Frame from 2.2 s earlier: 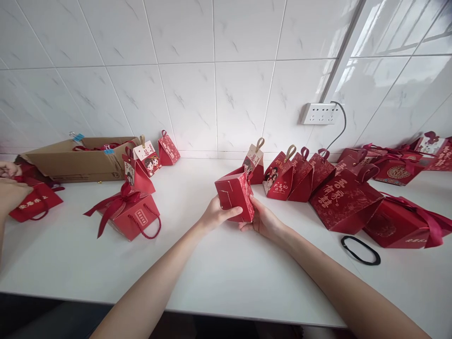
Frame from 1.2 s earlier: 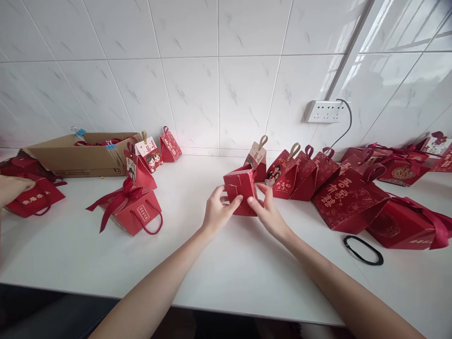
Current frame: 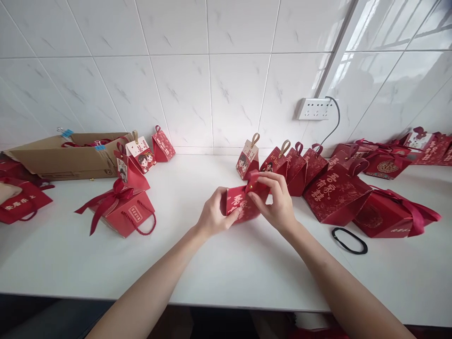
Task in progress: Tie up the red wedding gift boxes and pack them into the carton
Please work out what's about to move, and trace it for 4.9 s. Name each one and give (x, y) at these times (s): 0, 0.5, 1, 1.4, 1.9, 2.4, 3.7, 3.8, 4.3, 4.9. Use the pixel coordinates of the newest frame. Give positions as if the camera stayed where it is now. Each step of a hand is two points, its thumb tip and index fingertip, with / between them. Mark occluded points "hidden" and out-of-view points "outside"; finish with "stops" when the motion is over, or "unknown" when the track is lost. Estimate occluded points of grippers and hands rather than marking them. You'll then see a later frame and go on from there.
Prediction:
red floral gift box with gold characters: (244, 202) (236, 185) (232, 234) (237, 205) (229, 214) (228, 216) stops
dark red ribbon loop: (253, 179) (263, 177) (233, 184) (230, 177) (238, 180) stops
left hand: (237, 208)/(232, 194) (243, 211)/(243, 195) (224, 189)/(231, 191) (228, 188)/(232, 188) (230, 195)/(235, 197) (231, 193)/(233, 197) (230, 191)/(228, 203) (230, 191)/(230, 202) (231, 192)/(233, 200) (231, 192)/(233, 200)
right hand: (252, 192)/(255, 179) (243, 191)/(246, 182) (240, 196)/(238, 201) (243, 193)/(240, 191) (240, 192)/(235, 191) (238, 191)/(238, 191) (236, 196)/(236, 196) (235, 195)/(237, 196) (236, 194)/(237, 196) (241, 197)/(234, 195)

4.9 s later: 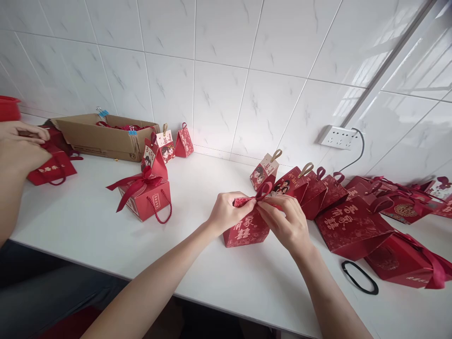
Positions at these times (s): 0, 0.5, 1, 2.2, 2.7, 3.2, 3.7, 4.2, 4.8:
red floral gift box with gold characters: (246, 225) (246, 225) (248, 225) (256, 220) (255, 221) (255, 221) (264, 204) (271, 185) (261, 197)
dark red ribbon loop: (264, 190) (263, 191) (262, 190) (307, 183) (282, 233) stops
left hand: (255, 201)/(253, 208) (255, 201)/(253, 210) (257, 202)/(256, 211) (258, 205)/(258, 200) (253, 203)/(252, 188) (245, 188)/(240, 205) (231, 178)/(242, 185) (247, 189)/(248, 186) (235, 185)/(242, 193)
right hand: (263, 207)/(259, 204) (263, 205)/(258, 205) (259, 206)/(262, 199) (315, 184)/(309, 190) (294, 193)/(290, 194) (268, 218)/(268, 199) (290, 204)/(298, 192) unknown

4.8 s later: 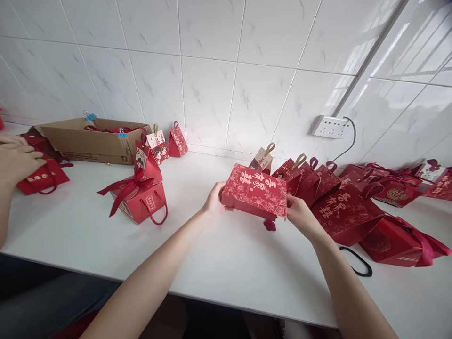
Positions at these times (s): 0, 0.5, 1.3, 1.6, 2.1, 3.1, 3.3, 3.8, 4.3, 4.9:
red floral gift box with gold characters: (255, 192) (250, 187) (247, 183) (232, 172) (222, 174) (248, 194) (252, 200) (251, 202) (251, 202) (254, 199)
bunch of red wrapped candies: hidden hidden (247, 213) (251, 210) (255, 230) stops
left hand: (228, 181)/(236, 189) (225, 177)/(231, 172) (243, 192)/(219, 165) (222, 173)/(206, 163) (195, 166)/(215, 167) (251, 219)/(228, 168) (253, 211)/(241, 170) (252, 205)/(244, 171) (248, 205)/(243, 172) (251, 207)/(255, 190)
right hand: (268, 208)/(270, 204) (266, 194)/(265, 194) (257, 197)/(250, 197) (261, 195)/(253, 196) (255, 198)/(248, 194) (252, 210)/(258, 186) (257, 204)/(263, 184) (259, 203)/(263, 184) stops

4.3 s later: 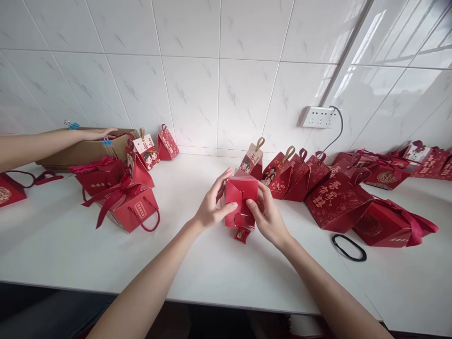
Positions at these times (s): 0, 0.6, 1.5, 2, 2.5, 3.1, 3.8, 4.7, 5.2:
red floral gift box with gold characters: (241, 200) (244, 196) (242, 194) (242, 191) (238, 188) (236, 187) (236, 187) (235, 187) (241, 192)
left hand: (238, 203)/(232, 170) (242, 205)/(244, 187) (234, 196)/(230, 177) (235, 197)/(240, 189) (239, 202)/(232, 194) (237, 202)/(227, 194) (235, 201)/(230, 191) (231, 199)/(225, 191) (236, 205)/(229, 185)
right hand: (249, 199)/(250, 180) (250, 198)/(253, 179) (251, 198)/(253, 179) (252, 198)/(254, 179) (249, 204)/(244, 182) (247, 201)/(242, 189) (245, 202)/(243, 189) (243, 203)/(238, 193) (248, 197)/(252, 182)

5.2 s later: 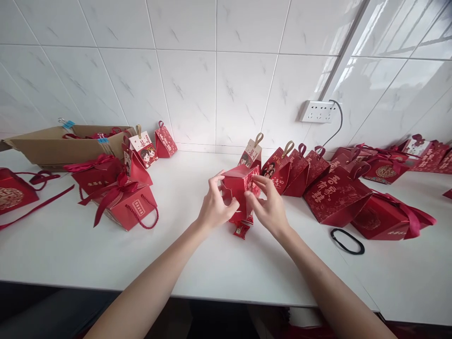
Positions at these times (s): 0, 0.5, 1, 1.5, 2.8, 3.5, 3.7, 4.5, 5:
red floral gift box with gold characters: (239, 188) (244, 190) (237, 184) (239, 183) (234, 183) (234, 177) (235, 180) (230, 189) (229, 189)
left hand: (235, 201)/(227, 181) (228, 193)/(233, 173) (218, 183)/(222, 165) (219, 177)/(221, 170) (227, 189)/(226, 172) (212, 173)/(218, 167) (213, 176)/(219, 169) (203, 176)/(215, 173) (203, 176)/(215, 173)
right hand: (247, 193)/(251, 178) (252, 192)/(260, 165) (245, 204)/(253, 169) (244, 200)/(256, 168) (250, 194)/(257, 195) (260, 189)/(251, 187) (255, 194)/(250, 194) (255, 196)/(250, 182) (247, 200)/(251, 187)

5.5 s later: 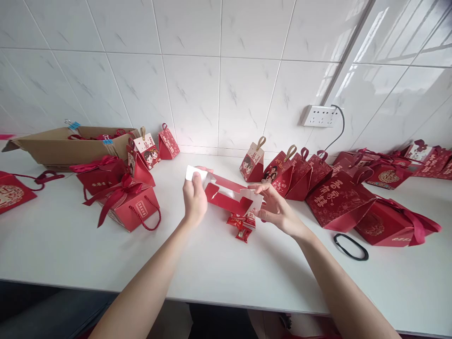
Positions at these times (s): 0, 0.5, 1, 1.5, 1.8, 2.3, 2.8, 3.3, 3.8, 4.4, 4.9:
red floral gift box with gold characters: (227, 193) (235, 190) (237, 191) (238, 193) (239, 194) (240, 196) (239, 197) (240, 196) (240, 193) (241, 193) (248, 190)
left hand: (196, 170)/(206, 172) (224, 192)/(222, 184) (228, 190)/(229, 196) (231, 192)/(238, 175) (232, 194)/(239, 178) (230, 192)/(236, 193) (233, 209)/(233, 205) (228, 200)/(237, 200) (235, 197)/(243, 192) (231, 191)/(225, 188) (251, 213)/(245, 188)
right hand: (253, 211)/(257, 197) (251, 201)/(260, 198) (256, 197)/(267, 191) (251, 196)/(250, 194) (248, 199)/(248, 194) (247, 205)/(241, 197) (243, 206)/(239, 208) (247, 205)/(243, 207) (248, 204)/(244, 205) (246, 201)/(243, 202) (251, 195)/(246, 194)

